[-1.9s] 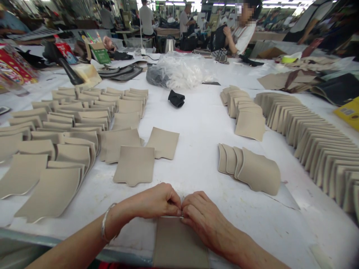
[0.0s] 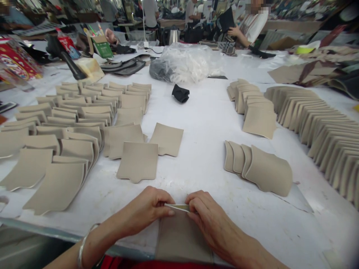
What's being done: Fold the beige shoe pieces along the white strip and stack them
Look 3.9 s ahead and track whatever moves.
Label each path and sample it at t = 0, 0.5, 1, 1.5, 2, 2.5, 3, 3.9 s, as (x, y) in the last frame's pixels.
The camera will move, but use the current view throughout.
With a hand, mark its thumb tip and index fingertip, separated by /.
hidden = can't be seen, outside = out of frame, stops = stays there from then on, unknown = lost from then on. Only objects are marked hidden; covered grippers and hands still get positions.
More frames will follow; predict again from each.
beige shoe piece with white strip: (184, 235) (183, 233) (183, 235) (186, 238) (189, 241) (193, 239) (194, 239) (192, 232)
left hand: (173, 214)/(175, 217) (175, 208)/(178, 212) (177, 210)/(180, 216) (185, 210)/(187, 215) (188, 211)/(190, 223) (188, 212)/(197, 224) (186, 212)/(194, 222) (183, 212)/(190, 212)
right hand: (194, 212)/(193, 221) (192, 207)/(194, 216) (193, 208)/(194, 217) (195, 209)/(196, 217) (196, 209)/(199, 217) (201, 219)/(202, 220) (208, 220)/(211, 222) (208, 216)/(203, 209)

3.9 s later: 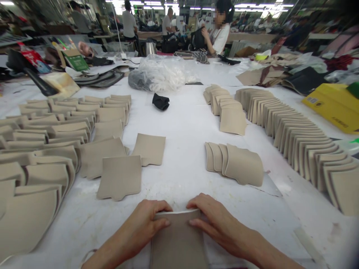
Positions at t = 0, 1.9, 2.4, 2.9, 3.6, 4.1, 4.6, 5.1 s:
beige shoe piece with white strip: (178, 241) (189, 214) (216, 193) (243, 172) (250, 168) stops
beige shoe piece with white strip: (120, 176) (120, 176) (120, 176) (123, 177) (173, 220) (177, 232) (173, 239) (175, 247)
right hand: (193, 221)/(189, 214) (204, 215)/(212, 224) unknown

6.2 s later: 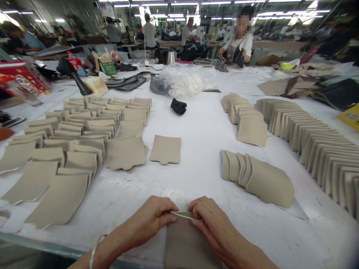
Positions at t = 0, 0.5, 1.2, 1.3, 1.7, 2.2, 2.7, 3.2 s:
beige shoe piece with white strip: (188, 243) (188, 244) (193, 247) (193, 248) (196, 248) (197, 248) (197, 246) (195, 242)
left hand: (174, 219)/(181, 221) (172, 217)/(183, 222) (188, 220)/(192, 224) (189, 220)/(193, 226) (194, 220)/(198, 228) (202, 224)/(199, 234) (198, 223)/(198, 231) (189, 220)/(191, 223)
right hand: (196, 219)/(196, 225) (193, 217)/(195, 224) (194, 218)/(197, 224) (195, 219)/(198, 225) (201, 229)/(202, 225) (200, 227)/(207, 228) (211, 225)/(217, 232) (213, 218)/(218, 227)

